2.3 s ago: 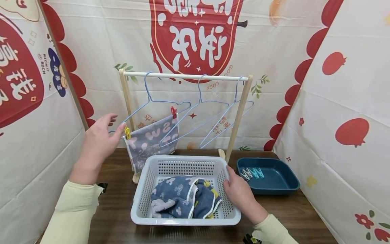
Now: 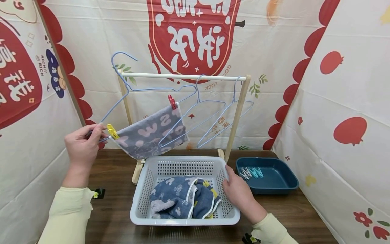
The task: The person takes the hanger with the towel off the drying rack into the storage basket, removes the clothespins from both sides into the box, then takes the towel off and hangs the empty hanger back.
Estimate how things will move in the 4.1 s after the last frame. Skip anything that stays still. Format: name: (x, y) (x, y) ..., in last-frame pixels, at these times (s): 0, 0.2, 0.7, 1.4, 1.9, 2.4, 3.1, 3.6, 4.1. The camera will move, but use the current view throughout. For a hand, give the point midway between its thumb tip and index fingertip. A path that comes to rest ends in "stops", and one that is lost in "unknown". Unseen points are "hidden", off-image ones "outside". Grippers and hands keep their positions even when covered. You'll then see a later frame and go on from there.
blue wire hanger: (130, 93) (129, 93) (134, 101) (148, 119) (167, 133) (181, 135) (187, 137) stops
gray towel with pink letters: (152, 135) (153, 136) (157, 152) (160, 169) (166, 181) (176, 180) (180, 181) stops
red clothespin: (172, 102) (174, 104) (182, 120) (190, 147) (202, 166) (212, 162) (216, 162) stops
yellow clothespin: (113, 131) (111, 133) (110, 140) (115, 151) (127, 159) (143, 158) (152, 162) stops
left hand: (108, 126) (106, 127) (108, 132) (115, 143) (129, 150) (144, 152) (153, 155) stops
right hand: (231, 173) (231, 173) (231, 173) (231, 173) (232, 173) (231, 173) (243, 164) (250, 155) (224, 161)

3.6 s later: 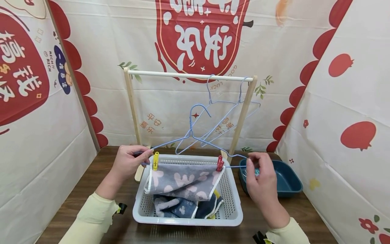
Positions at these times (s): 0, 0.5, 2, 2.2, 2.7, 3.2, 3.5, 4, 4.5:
red clothespin: (220, 163) (219, 163) (220, 168) (220, 168) (221, 165) (221, 165) (222, 163) (225, 164) (252, 146)
right hand: (254, 158) (227, 162) (225, 164) (225, 164) (228, 161) (229, 159) (229, 159) (232, 158) (255, 145)

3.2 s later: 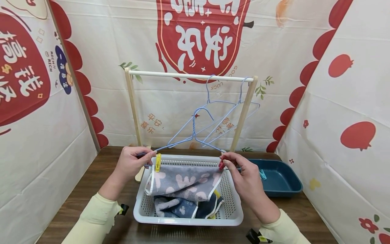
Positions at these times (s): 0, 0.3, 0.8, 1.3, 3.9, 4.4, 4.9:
red clothespin: (222, 165) (223, 163) (226, 164) (252, 146) hidden hidden (265, 175)
right hand: (229, 159) (230, 159) (232, 158) (256, 145) unknown

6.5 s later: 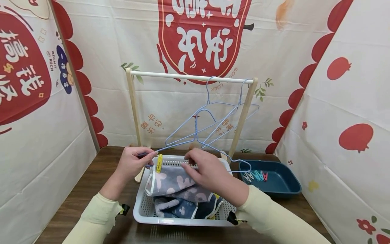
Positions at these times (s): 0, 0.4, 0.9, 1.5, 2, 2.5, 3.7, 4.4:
yellow clothespin: (159, 163) (159, 163) (160, 164) (160, 165) (159, 165) (160, 162) (183, 157) (210, 147)
right hand: (190, 164) (173, 162) (165, 158) (165, 159) (165, 158) (166, 156) (187, 155) (214, 146)

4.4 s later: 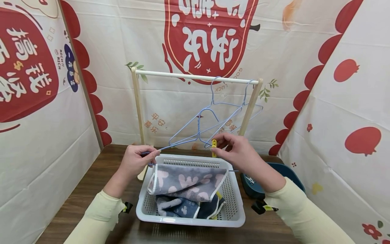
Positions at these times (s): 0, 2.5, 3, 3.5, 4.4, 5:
yellow clothespin: (214, 148) hidden hidden (274, 178) stops

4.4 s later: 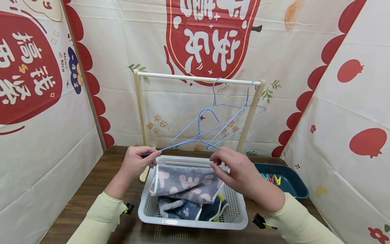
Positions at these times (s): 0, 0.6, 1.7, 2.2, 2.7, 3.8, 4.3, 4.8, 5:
gray towel with pink letters: (187, 184) (184, 184) (183, 184) (185, 180) (186, 178) (193, 170) (194, 169) (197, 164) (202, 163)
right hand: (218, 164) (198, 170) (196, 168) (197, 164) (197, 162) (208, 141) (215, 135) (225, 126) (231, 122)

